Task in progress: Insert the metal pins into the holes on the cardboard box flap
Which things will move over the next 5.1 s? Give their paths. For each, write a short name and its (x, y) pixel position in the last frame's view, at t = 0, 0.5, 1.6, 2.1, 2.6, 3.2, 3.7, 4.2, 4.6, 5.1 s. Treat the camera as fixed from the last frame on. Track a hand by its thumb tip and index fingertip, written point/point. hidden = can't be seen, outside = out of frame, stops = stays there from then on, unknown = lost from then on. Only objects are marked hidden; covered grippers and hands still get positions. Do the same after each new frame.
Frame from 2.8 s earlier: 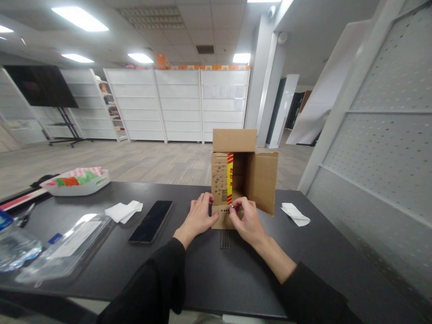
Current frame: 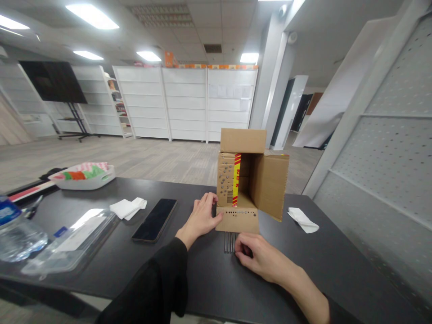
right hand: (242, 255)/(241, 257) (243, 256)/(240, 257) (244, 225)/(241, 225) (240, 213)/(236, 213) (240, 213)/(238, 213) (240, 215)/(238, 214) (240, 214)/(238, 213) (240, 215)/(238, 213) (239, 213)/(237, 212) (238, 212)/(237, 212)

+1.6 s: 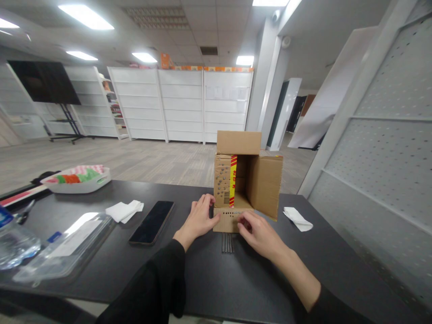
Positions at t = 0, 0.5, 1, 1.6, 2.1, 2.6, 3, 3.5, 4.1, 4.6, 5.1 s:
right hand: (241, 225)/(238, 225) (237, 213)/(233, 213) (237, 214)/(235, 213) (237, 215)/(235, 214) (236, 215)/(235, 213) (237, 215)/(235, 213) (236, 214)/(234, 213) (235, 212)/(234, 212) (235, 212)/(234, 214) (236, 210)/(234, 212) (235, 209)/(231, 209)

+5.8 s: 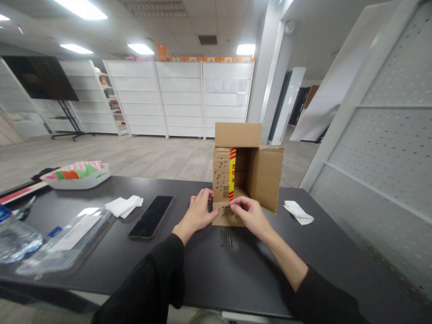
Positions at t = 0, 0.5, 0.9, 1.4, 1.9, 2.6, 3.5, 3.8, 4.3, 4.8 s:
thin dark metal pin: (229, 205) (235, 208) (238, 226) (233, 236) stops
right hand: (230, 205)/(229, 207) (237, 209)/(233, 208) (243, 236)/(238, 239) (239, 245)/(235, 250) (238, 245)/(234, 250) (241, 245)/(237, 249) (239, 245)/(237, 249) (241, 239)/(240, 243) (238, 208)/(236, 208) (237, 207)/(233, 206)

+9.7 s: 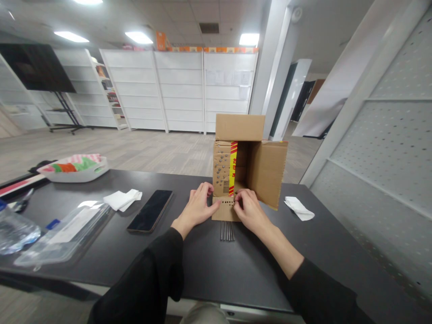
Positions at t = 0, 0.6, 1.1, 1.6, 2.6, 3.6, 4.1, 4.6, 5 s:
thin dark metal pin: (235, 202) (236, 200) (236, 199) (238, 196) (231, 203) (237, 202) (236, 230) stops
right hand: (238, 203)/(236, 203) (238, 201)/(237, 203) (239, 199)/(236, 199) (240, 196)/(238, 197) (230, 202)/(232, 205) (239, 210)/(239, 211) (243, 240)/(240, 243) (242, 242)/(237, 245) (241, 241)/(236, 244)

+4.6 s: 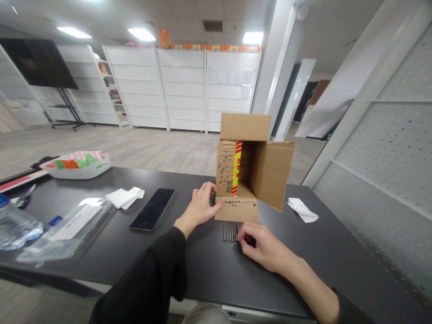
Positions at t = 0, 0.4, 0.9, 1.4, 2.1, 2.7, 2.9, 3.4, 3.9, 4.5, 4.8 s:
right hand: (245, 243)/(240, 246) (245, 242)/(239, 245) (244, 243)/(239, 245) (247, 244)/(243, 245) (246, 244)/(243, 245) (249, 212)/(245, 209) (248, 203)/(245, 198) (244, 203)/(242, 202) stops

